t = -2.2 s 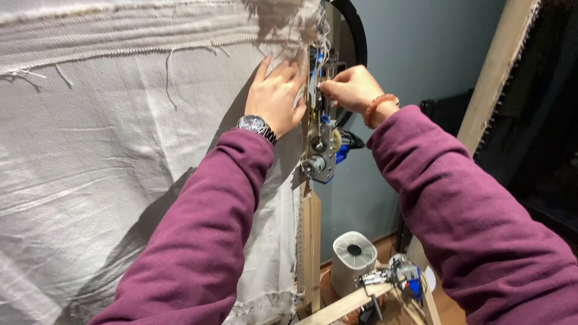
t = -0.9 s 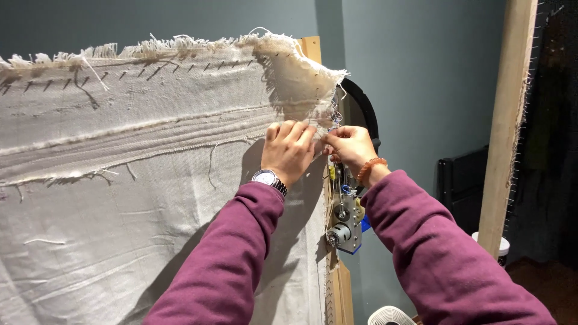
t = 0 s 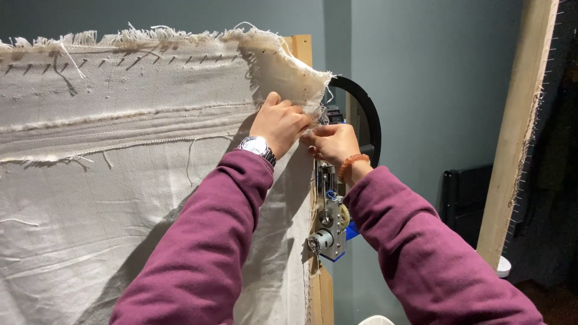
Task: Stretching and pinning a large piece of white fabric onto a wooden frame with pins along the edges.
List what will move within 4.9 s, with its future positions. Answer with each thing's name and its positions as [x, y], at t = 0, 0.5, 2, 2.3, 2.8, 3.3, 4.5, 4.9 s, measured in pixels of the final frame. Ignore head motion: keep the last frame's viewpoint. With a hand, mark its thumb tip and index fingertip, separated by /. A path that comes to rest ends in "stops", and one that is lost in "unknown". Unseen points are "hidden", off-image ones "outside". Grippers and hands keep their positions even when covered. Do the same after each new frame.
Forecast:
large white fabric: [154, 230] [159, 227] [162, 225] [165, 225] [163, 223] [160, 223] [155, 219] [153, 219]
left hand: [303, 127]/[301, 126] [311, 127]/[307, 123] [310, 139]/[308, 137] [306, 144]/[309, 135] [305, 153]/[307, 150] [309, 152]/[307, 148] [303, 163]/[302, 158] [302, 162]/[301, 157]
right hand: [302, 137]/[305, 134] [311, 137]/[310, 135] [318, 154]/[314, 158] [315, 151]/[316, 158] [311, 161]/[314, 160] [317, 167]/[314, 167] [306, 168]/[309, 153] [312, 188]/[311, 183]

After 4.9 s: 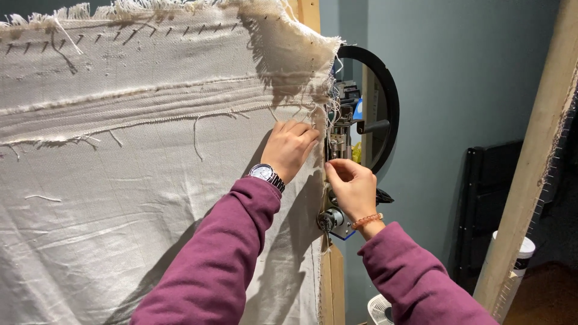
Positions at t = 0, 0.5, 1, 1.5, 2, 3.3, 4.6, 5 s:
left hand: [316, 140]/[315, 134] [314, 142]/[317, 135] [317, 143]/[318, 135] [315, 145]/[318, 135] [314, 158]/[316, 149] [314, 164]/[315, 159] [311, 174]/[309, 170] [310, 175]/[308, 172]
right hand: [327, 167]/[326, 162] [308, 153]/[316, 152] [317, 151]/[318, 152] [319, 150]/[322, 152] [314, 161]/[319, 161] [315, 177]/[317, 173] [318, 176]/[317, 175] [316, 183]/[318, 179]

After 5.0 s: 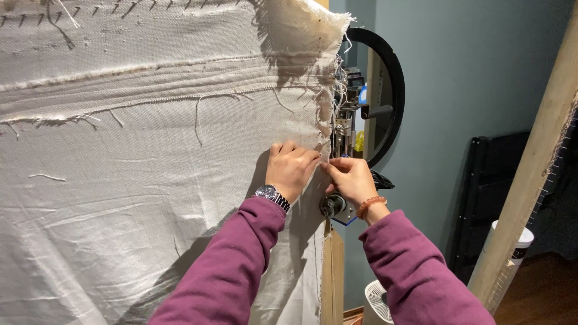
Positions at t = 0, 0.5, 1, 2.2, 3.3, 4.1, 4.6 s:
metal tufting gun with blue handle: [343, 149] [343, 149] [343, 149] [343, 149] [350, 166] [340, 155] [339, 155]
left hand: [317, 159]/[316, 156] [317, 164]/[317, 161] [317, 166]/[317, 164] [315, 177]/[317, 169] [319, 187]/[320, 178] stops
right hand: [323, 166]/[325, 162] [321, 163]/[322, 165] [321, 175]/[325, 168] [324, 179]/[325, 175] [336, 225]/[356, 196] [339, 200]/[343, 176] [335, 207]/[342, 180]

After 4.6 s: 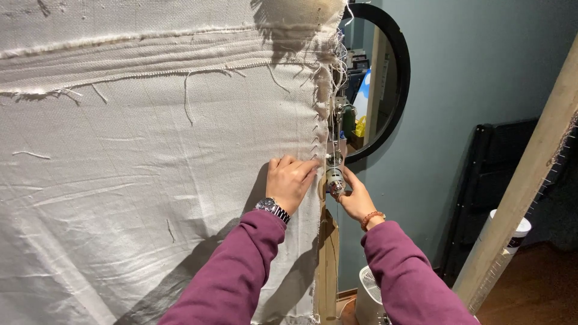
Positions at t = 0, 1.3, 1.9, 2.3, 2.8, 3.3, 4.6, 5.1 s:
right hand: [333, 193]/[340, 166] [357, 195]/[355, 179] [329, 184]/[325, 177] [317, 185]/[323, 180] [329, 177]/[333, 165] [329, 180]/[343, 162] [322, 179]/[319, 179] [320, 178]/[321, 180]

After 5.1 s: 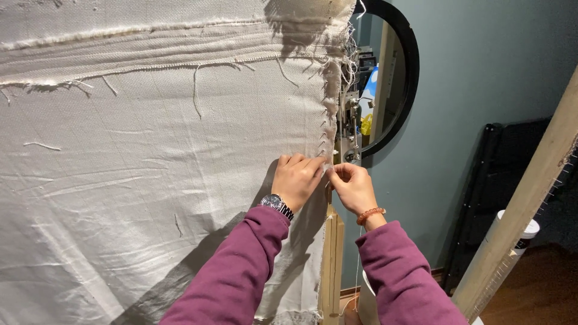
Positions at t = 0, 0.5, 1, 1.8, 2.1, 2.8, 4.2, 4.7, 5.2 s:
left hand: [319, 169]/[324, 160] [319, 172]/[318, 169] [319, 170]/[318, 168] [320, 174]/[326, 171] [322, 171]/[321, 170] [322, 173]/[321, 169] [321, 181]/[321, 179] [320, 185]/[321, 178] [321, 189]/[320, 187]
right hand: [326, 172]/[326, 175] [328, 173]/[328, 175] [326, 171]/[328, 174] [327, 175]/[328, 174] [326, 175]/[328, 174] [328, 173]/[330, 175] [327, 181]/[326, 184] [327, 189]/[327, 187] [332, 189]/[345, 167]

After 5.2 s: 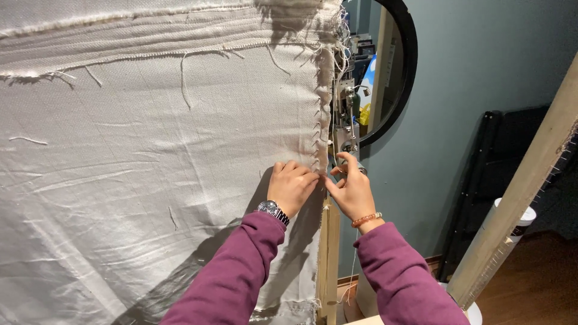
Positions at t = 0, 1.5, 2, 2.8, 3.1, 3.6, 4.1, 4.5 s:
right hand: [327, 180]/[340, 157] [320, 187]/[320, 185] [320, 185]/[321, 186] [319, 186]/[323, 185] [320, 185]/[324, 185] [322, 182]/[325, 183] [319, 191]/[321, 187] [322, 190]/[322, 186]

